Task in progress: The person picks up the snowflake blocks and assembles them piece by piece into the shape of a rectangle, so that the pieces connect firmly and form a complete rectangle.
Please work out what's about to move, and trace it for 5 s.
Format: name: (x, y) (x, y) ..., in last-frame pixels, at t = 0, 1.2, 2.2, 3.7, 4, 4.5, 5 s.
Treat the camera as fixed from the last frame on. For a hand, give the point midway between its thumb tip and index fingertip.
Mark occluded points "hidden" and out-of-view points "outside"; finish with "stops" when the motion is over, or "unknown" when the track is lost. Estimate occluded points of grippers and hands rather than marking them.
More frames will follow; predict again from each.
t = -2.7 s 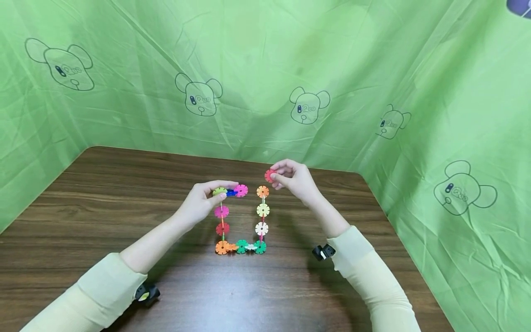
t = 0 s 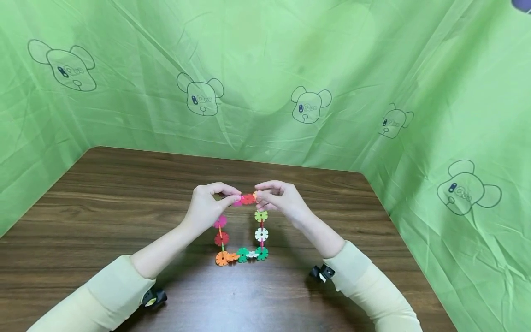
red snowflake block: (248, 199) (248, 191) (247, 195) (231, 159) (225, 155) (222, 172) (222, 186)
multicolored snowflake block frame: (241, 228) (240, 219) (238, 221) (234, 186) (237, 183) (244, 190) (245, 200)
left hand: (239, 196) (238, 189) (239, 191) (220, 158) (213, 155) (214, 176) (216, 193)
right hand: (255, 192) (260, 188) (258, 194) (265, 200) (271, 191) (276, 181) (272, 185)

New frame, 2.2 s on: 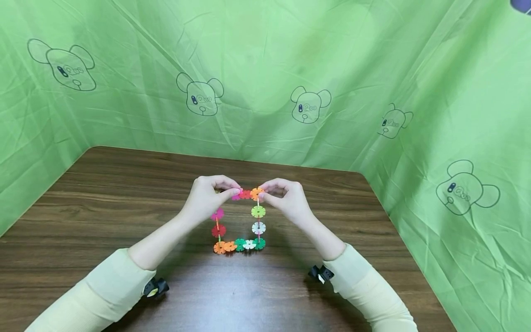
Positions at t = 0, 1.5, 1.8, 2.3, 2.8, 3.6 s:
red snowflake block: (246, 195) (231, 159) (225, 155) (222, 172) (222, 186) (222, 197)
multicolored snowflake block frame: (238, 220) (234, 186) (236, 183) (243, 190) (245, 200) (245, 207)
left hand: (238, 191) (220, 158) (213, 155) (214, 176) (215, 193) (215, 204)
right hand: (258, 194) (265, 200) (270, 191) (275, 181) (272, 185) (268, 194)

